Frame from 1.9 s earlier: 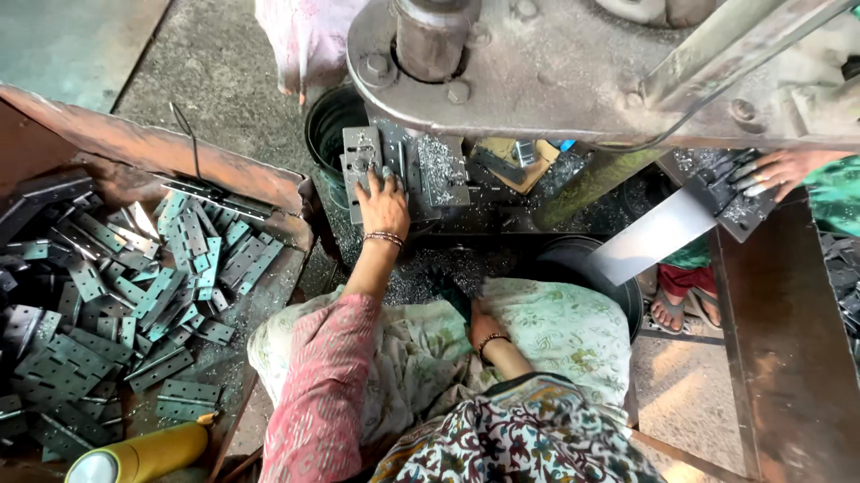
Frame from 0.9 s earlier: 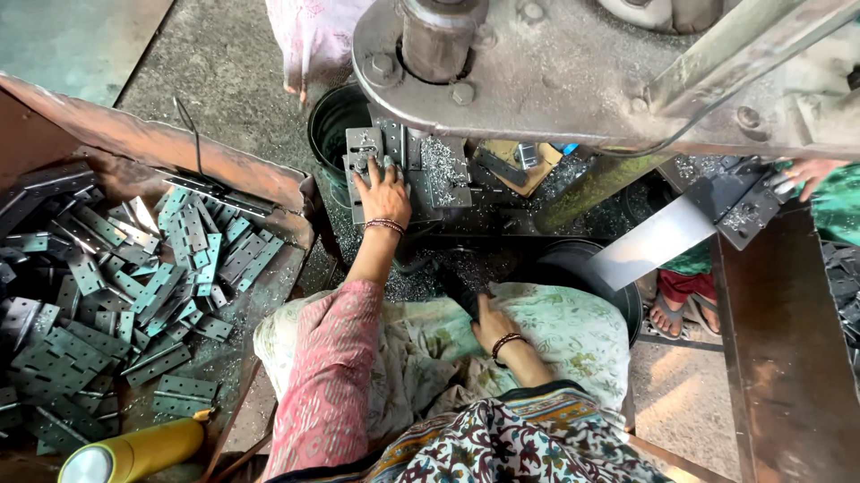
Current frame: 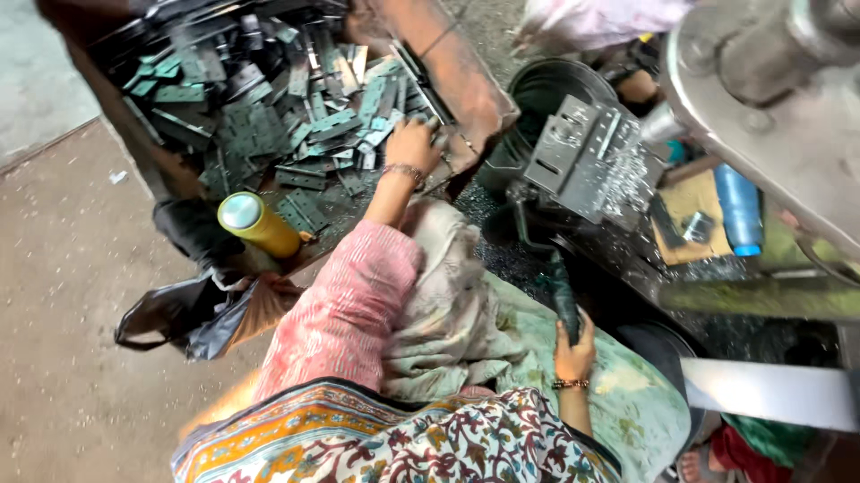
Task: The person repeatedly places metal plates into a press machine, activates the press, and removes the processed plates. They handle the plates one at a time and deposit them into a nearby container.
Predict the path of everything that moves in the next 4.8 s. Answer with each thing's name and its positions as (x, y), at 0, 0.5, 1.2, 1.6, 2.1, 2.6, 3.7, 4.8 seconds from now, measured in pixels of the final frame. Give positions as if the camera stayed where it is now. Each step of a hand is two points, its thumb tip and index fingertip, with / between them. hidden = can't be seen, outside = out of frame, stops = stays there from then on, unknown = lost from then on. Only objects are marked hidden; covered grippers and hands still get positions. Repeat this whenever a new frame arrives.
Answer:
press lever with dark wrapped grip: (566, 303) (565, 303) (565, 308) (566, 306) (564, 307) (556, 307) (559, 309) (550, 294)
steel hinge plate with holes: (425, 127) (298, 194) (331, 186) hidden hidden hidden hidden hidden
steel hinge plate with holes: (304, 211) hidden hidden (331, 190) (343, 186) (351, 190) (474, 143) (608, 161)
left hand: (443, 147)/(436, 131) (329, 200)/(304, 181) (340, 201)/(316, 183) (335, 201)/(314, 184) (355, 198)/(322, 170) (355, 196)/(338, 167) (446, 140)/(447, 124) (559, 196)/(586, 188)
right hand: (559, 322)/(579, 308) (561, 324)/(578, 312) (561, 326)/(577, 313) (560, 326)/(579, 312) (557, 326)/(576, 312) (550, 323)/(572, 310) (551, 325)/(573, 311) (542, 327)/(565, 313)

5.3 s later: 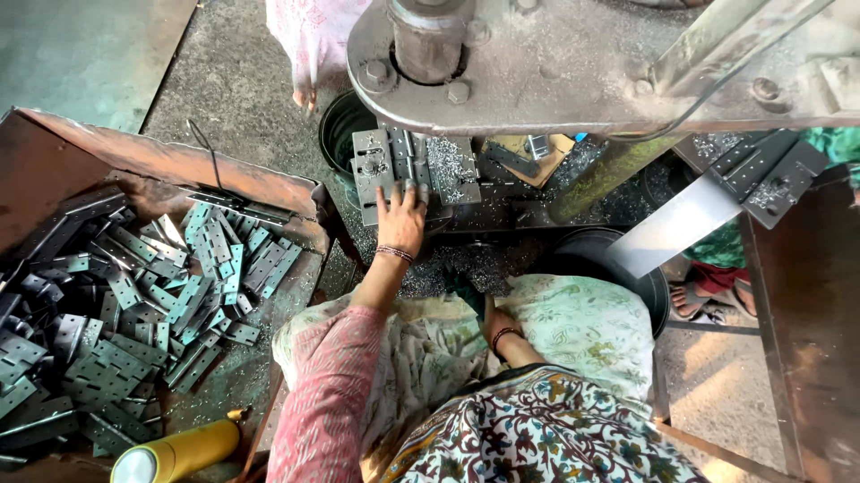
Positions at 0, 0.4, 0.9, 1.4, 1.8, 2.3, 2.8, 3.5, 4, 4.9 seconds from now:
press lever with dark wrapped grip: (469, 295) (477, 286) (474, 285) (472, 291) (473, 284) (471, 296) (484, 278) (498, 289) stops
steel hinge plate with holes: (410, 172) (410, 162) (411, 156) (408, 152) (408, 151) (412, 151) (414, 183) (432, 201) (429, 200) (428, 207)
left hand: (419, 208)/(422, 189) (412, 192)/(408, 182) (408, 188)/(406, 178) (413, 187)/(405, 178) (414, 181)/(403, 168) (413, 180)/(405, 165) (426, 216)/(410, 212) (427, 230)/(418, 217) (425, 230)/(425, 209) (422, 231)/(418, 219)
right hand: (481, 318)/(491, 292) (490, 316)/(499, 294) (486, 314)/(497, 290) (480, 317)/(489, 288) (489, 314)/(497, 290) (479, 320)/(490, 290) (489, 310)/(494, 268) outside outside outside

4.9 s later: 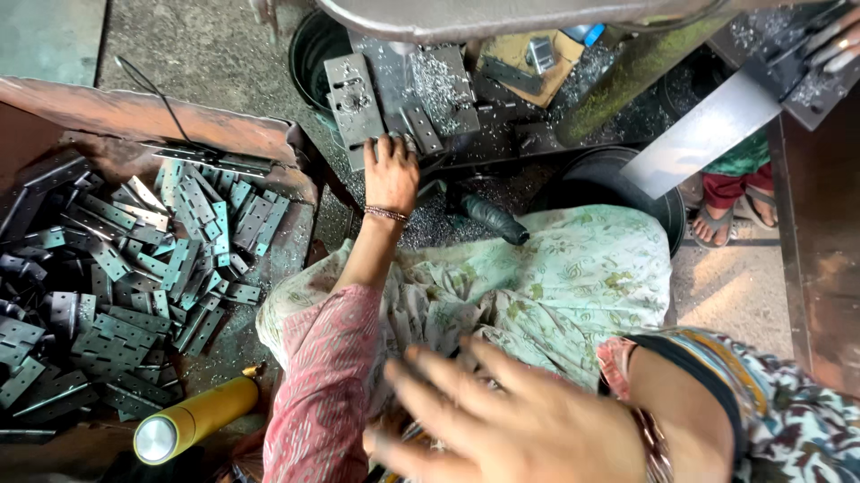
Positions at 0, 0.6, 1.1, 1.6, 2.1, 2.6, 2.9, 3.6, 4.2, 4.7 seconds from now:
press lever with dark wrapped grip: (494, 220) (494, 220) (481, 219) (469, 217) (462, 238) (460, 233) (460, 233) (466, 235) (467, 238) (465, 225)
steel hinge plate with holes: (414, 133) (428, 131) (394, 136) (392, 127) (387, 120) (382, 109) (379, 99) (382, 92) (380, 94) (378, 81)
left hand: (410, 160)/(404, 147) (391, 153)/(397, 137) (368, 154)/(362, 134) (403, 154)/(389, 150) (394, 150)/(384, 137) (385, 139)/(378, 126) (382, 138)/(375, 117) (384, 127)/(378, 112) (388, 137)/(379, 119) (392, 128)/(377, 108)
right hand: (453, 441)/(388, 407) (454, 148)/(458, 127) (416, 169)/(405, 158) (470, 235)/(477, 204) (474, 261)/(481, 236) (482, 261)/(486, 234) (476, 258)/(481, 233) (481, 260)/(488, 235) (481, 260)/(485, 228) (481, 253)/(489, 231)

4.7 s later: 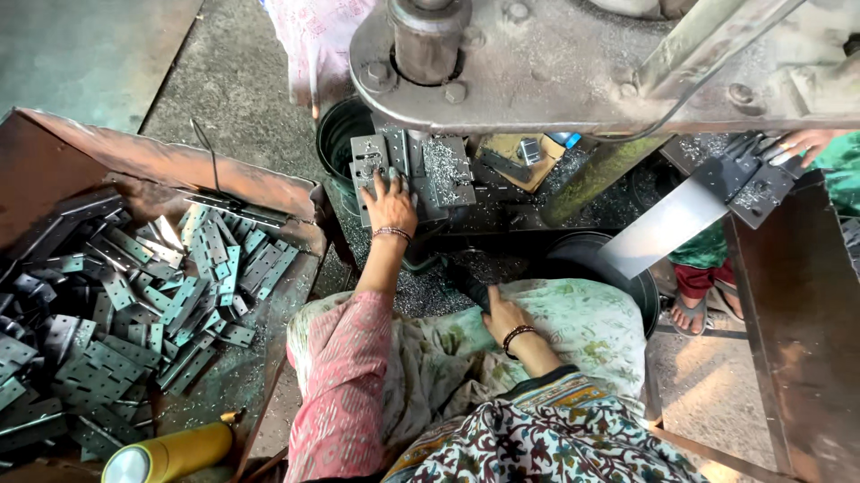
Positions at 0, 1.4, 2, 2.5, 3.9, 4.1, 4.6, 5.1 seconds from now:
press lever with dark wrapped grip: (472, 288) (461, 302) (464, 302) (464, 298) (459, 297) (458, 295) (454, 300) (454, 289)
steel hinge plate with holes: (406, 157) (226, 343) (228, 340) (246, 361) hidden hidden hidden hidden
steel hinge plate with holes: (185, 365) (185, 365) (185, 365) (181, 362) (398, 192) (394, 192) (388, 181) (387, 173)
left hand: (414, 197)/(402, 179) (241, 357)/(219, 352) (242, 354)/(217, 353) (237, 358)/(196, 360) (417, 227)/(413, 203) (401, 227)/(402, 210) (401, 217)/(397, 210) (394, 210)/(388, 198)
right hand: (487, 317)/(495, 296) (479, 317)/(483, 296) (484, 315)/(487, 294) (483, 314)/(486, 292) (466, 316)/(473, 292) (464, 315)/(471, 290) (465, 325)/(474, 297) (471, 321)/(479, 297)

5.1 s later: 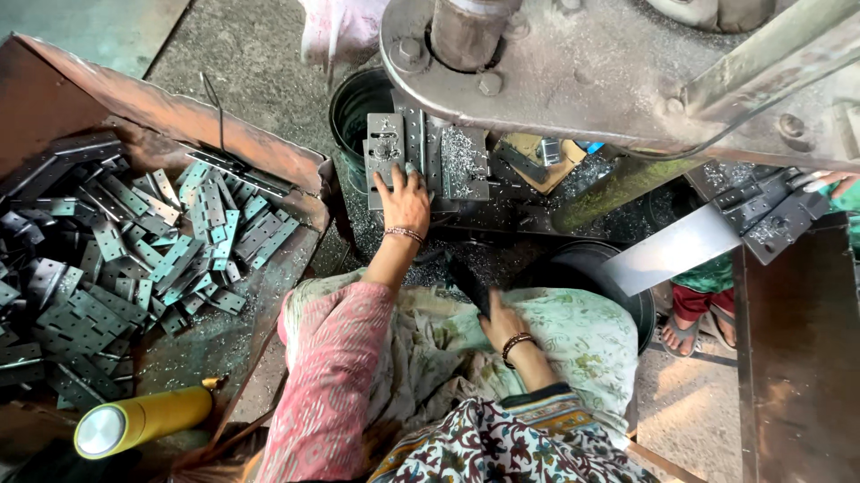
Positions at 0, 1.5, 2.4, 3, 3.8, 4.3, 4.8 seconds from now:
steel hinge plate with holes: (422, 157) (420, 148) (418, 171) (423, 194) (425, 206) (426, 190) (424, 178)
left hand: (422, 197)/(417, 183) (421, 183)/(413, 168) (423, 210)/(411, 193) (415, 218)/(414, 199) (390, 199)/(387, 170) (427, 215)/(420, 199) (424, 198)/(418, 187)
right hand: (482, 320)/(494, 297) (480, 321)/(493, 295) (476, 314)/(489, 293) (479, 318)/(493, 294) (458, 227)/(458, 217) (460, 284)/(465, 251) (479, 320)/(487, 285)

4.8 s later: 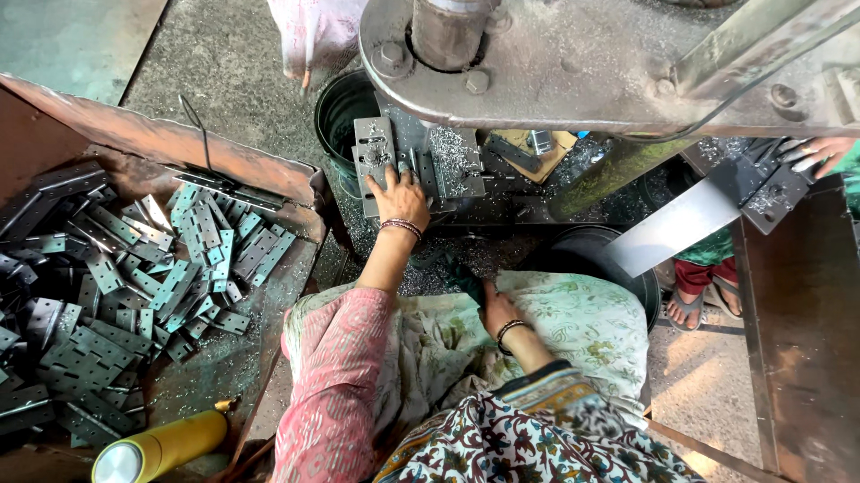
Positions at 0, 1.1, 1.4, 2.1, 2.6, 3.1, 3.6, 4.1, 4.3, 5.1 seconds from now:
steel hinge plate with holes: (417, 176) (415, 171) (417, 163) (415, 150) (411, 142) (413, 144) (329, 186) (224, 318) (221, 311) (237, 306)
steel hinge plate with holes: hidden hidden hidden hidden hidden hidden hidden (186, 324) (186, 324) (208, 337)
left hand: (418, 196)/(411, 185) (416, 203)/(411, 191) (417, 188)/(412, 186) (417, 188)/(409, 168) (418, 187)/(407, 173) (415, 179)/(406, 162) (343, 196)/(327, 193) (244, 318)/(218, 323) (245, 305)/(209, 318) (236, 346)/(207, 341)

